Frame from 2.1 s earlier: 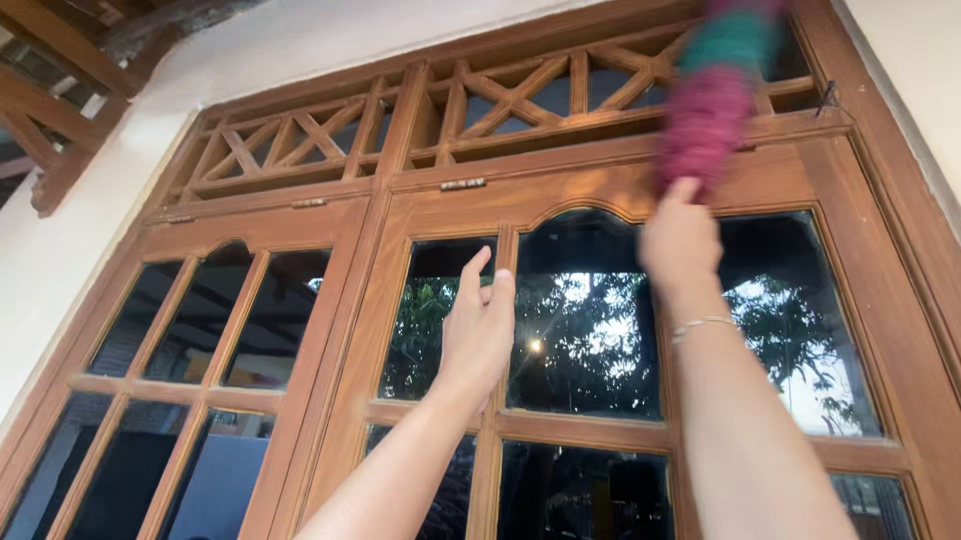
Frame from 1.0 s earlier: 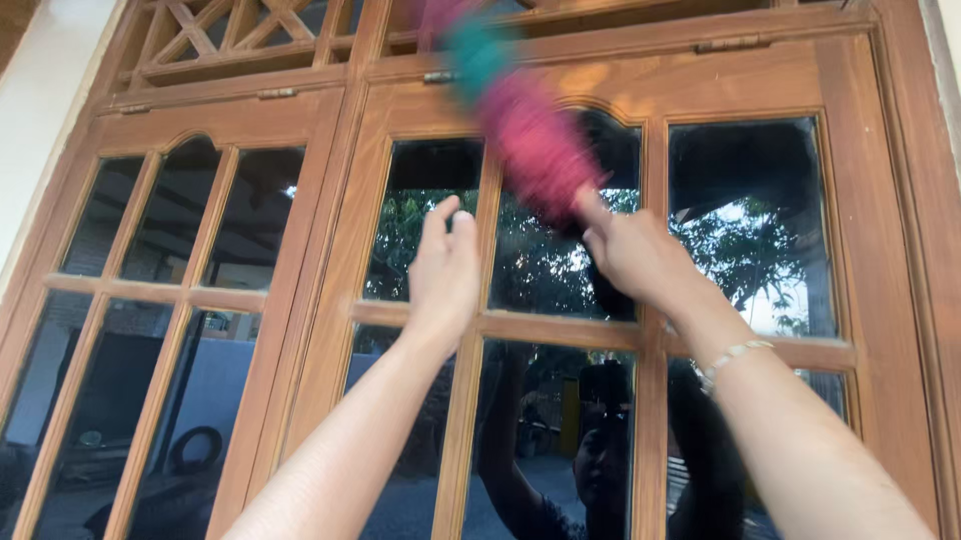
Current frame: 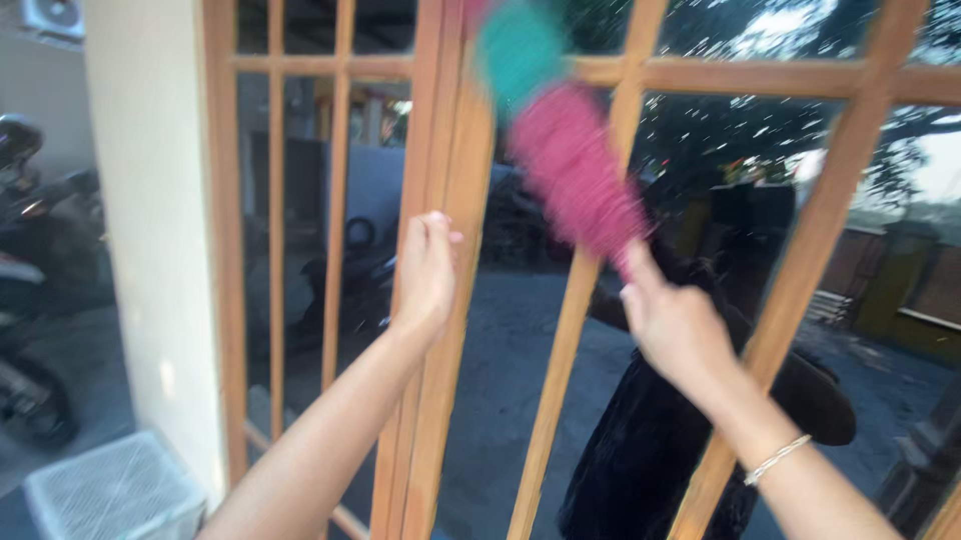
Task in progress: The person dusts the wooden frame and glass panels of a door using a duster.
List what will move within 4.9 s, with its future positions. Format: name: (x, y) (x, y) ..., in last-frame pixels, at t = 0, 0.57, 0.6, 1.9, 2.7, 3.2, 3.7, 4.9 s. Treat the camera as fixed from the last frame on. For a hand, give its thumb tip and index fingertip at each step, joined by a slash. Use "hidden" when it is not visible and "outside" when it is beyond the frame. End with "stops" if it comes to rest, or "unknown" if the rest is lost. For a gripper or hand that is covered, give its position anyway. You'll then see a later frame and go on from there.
pink and green duster: (553, 123) (282, 393) (275, 400) (285, 501) (270, 461) (302, 533) (276, 511) (243, 464)
left hand: (434, 217)/(447, 227) (360, 469)/(300, 439) (356, 475)/(297, 445) (242, 458)/(229, 460) (222, 469)/(214, 477) (234, 489)/(229, 503) (223, 521)/(217, 535) outside
right hand: (628, 292)/(635, 237) (373, 514)/(371, 487) (363, 514)/(366, 483) (314, 534)/outside (285, 475)/(294, 486) outside (283, 513)/(289, 526) (266, 494)/(271, 504)

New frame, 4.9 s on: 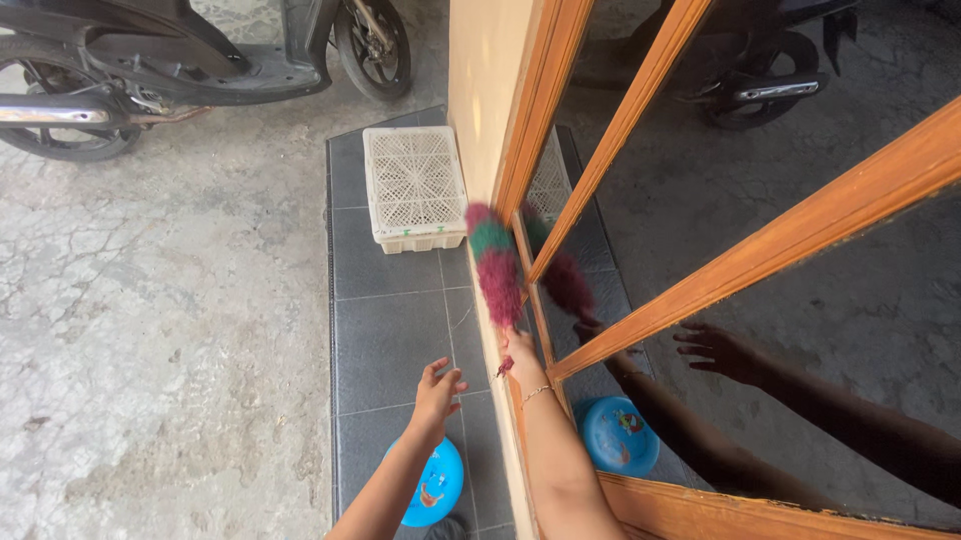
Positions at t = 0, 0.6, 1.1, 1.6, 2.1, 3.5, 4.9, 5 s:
pink and green duster: (495, 266) (521, 378) (529, 385) (543, 476) outside (495, 453) (507, 424) (505, 442)
left hand: (457, 373)/(447, 361) (480, 366)/(470, 355) (507, 447)/(495, 432) (505, 523)/(496, 502) outside (426, 488)/(420, 472) (434, 523)/(432, 514) (426, 519)/(425, 510)
right hand: (504, 317)/(505, 325) (536, 414)/(534, 429) (548, 486)/(547, 499) outside outside (449, 491)/(441, 497) (518, 488)/(521, 481) (517, 489)/(518, 489)

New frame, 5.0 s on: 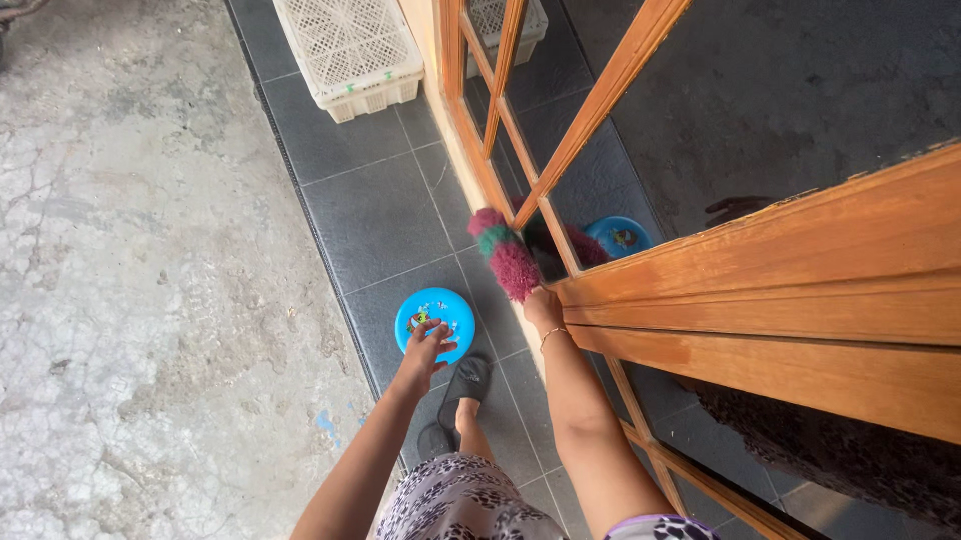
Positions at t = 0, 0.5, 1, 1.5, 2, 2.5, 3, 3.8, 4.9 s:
pink and green duster: (506, 255) (518, 269) (466, 103) (466, 123) (485, 141) outside outside outside (538, 54)
left hand: (444, 326)/(442, 323) (458, 290)/(457, 289) (452, 214)/(448, 216) (426, 194)/(424, 197) (454, 190)/(455, 194) (437, 127)/(443, 131) (451, 68)/(458, 77) (533, 62)/(542, 66) (494, 88)/(496, 96)
right hand: (525, 292)/(526, 294) (536, 327)/(535, 332) (486, 183)/(484, 159) (485, 167)/(483, 165) (516, 216)/(521, 188) (549, 111)/(565, 61) (693, 2)/outside (685, 184)/(711, 141) (600, 201)/(620, 211)

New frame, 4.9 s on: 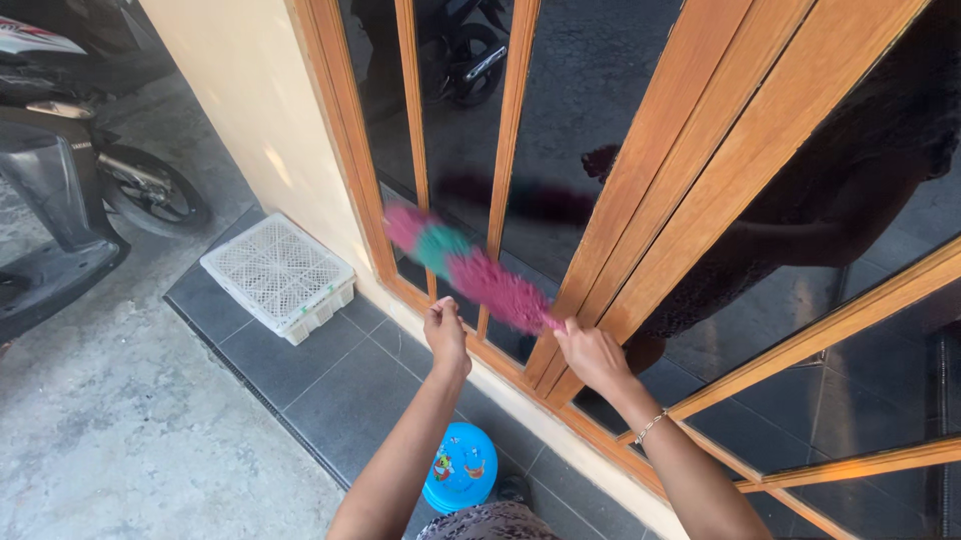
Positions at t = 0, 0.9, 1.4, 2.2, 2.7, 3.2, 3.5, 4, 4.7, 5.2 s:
pink and green duster: (470, 270) (440, 47) (478, 57) outside outside outside outside outside (316, 19) (328, 120)
left hand: (448, 299)/(451, 303) (435, 268)/(442, 276) (455, 236)/(463, 243) (447, 49)/(459, 57) (501, 4)/(516, 17) (404, 13)/(416, 19) (353, 28)/(362, 31) (368, 38)/(375, 41) (416, 151)/(389, 155) (481, 225)/(483, 221)
right hand: (556, 336)/(572, 336) (557, 145)/(581, 149) (551, 212)/(564, 215) outside outside outside outside outside (507, 159)/(497, 138) (480, 277)/(480, 261)

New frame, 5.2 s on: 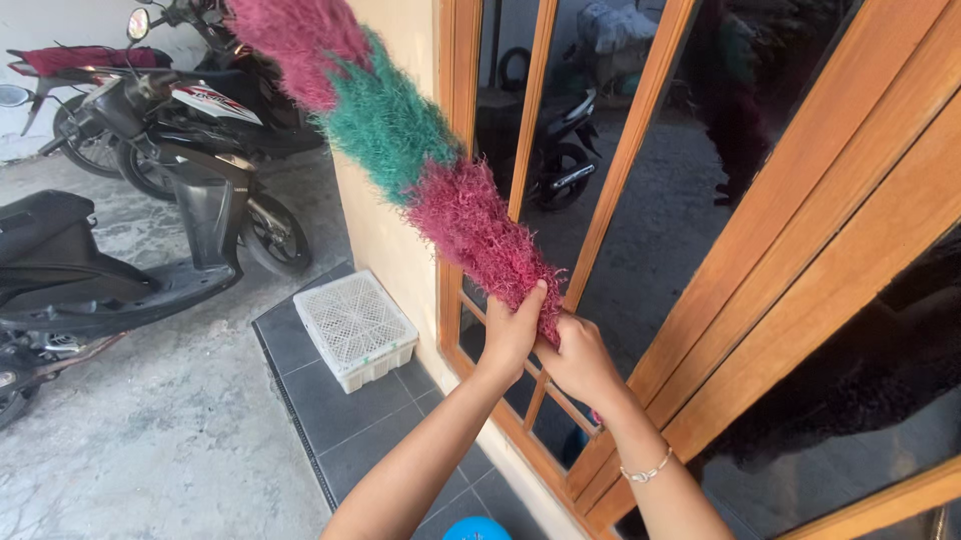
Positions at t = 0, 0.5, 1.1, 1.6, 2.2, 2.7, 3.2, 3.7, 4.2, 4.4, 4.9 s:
pink and green duster: (425, 175) (458, 162) (495, 93) outside outside outside outside outside outside outside outside
left hand: (540, 284)/(541, 282) (537, 285)/(533, 282) (564, 207)/(566, 213) (597, 27)/(599, 18) outside outside outside outside outside outside outside
right hand: (531, 333)/(533, 318) (524, 340)/(519, 341) (543, 261)/(542, 268) (587, 100)/(581, 80) outside outside outside outside outside outside outside

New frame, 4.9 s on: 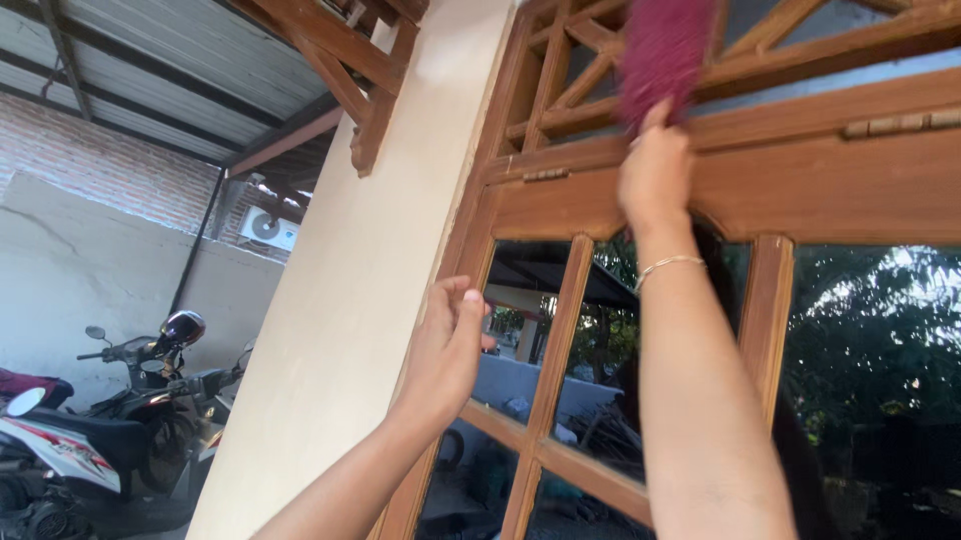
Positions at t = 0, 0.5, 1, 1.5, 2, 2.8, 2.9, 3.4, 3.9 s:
pink and green duster: (665, 48) (684, 86) outside outside outside outside hidden hidden outside
left hand: (471, 294)/(466, 284) (439, 301)/(439, 297) (596, 310)/(600, 308) (834, 306)/(829, 302) (950, 225)/(901, 242) outside outside outside (906, 294)/(892, 294)
right hand: (642, 141)/(662, 102) (640, 155)/(671, 117) (884, 189)/(956, 123) outside outside unknown

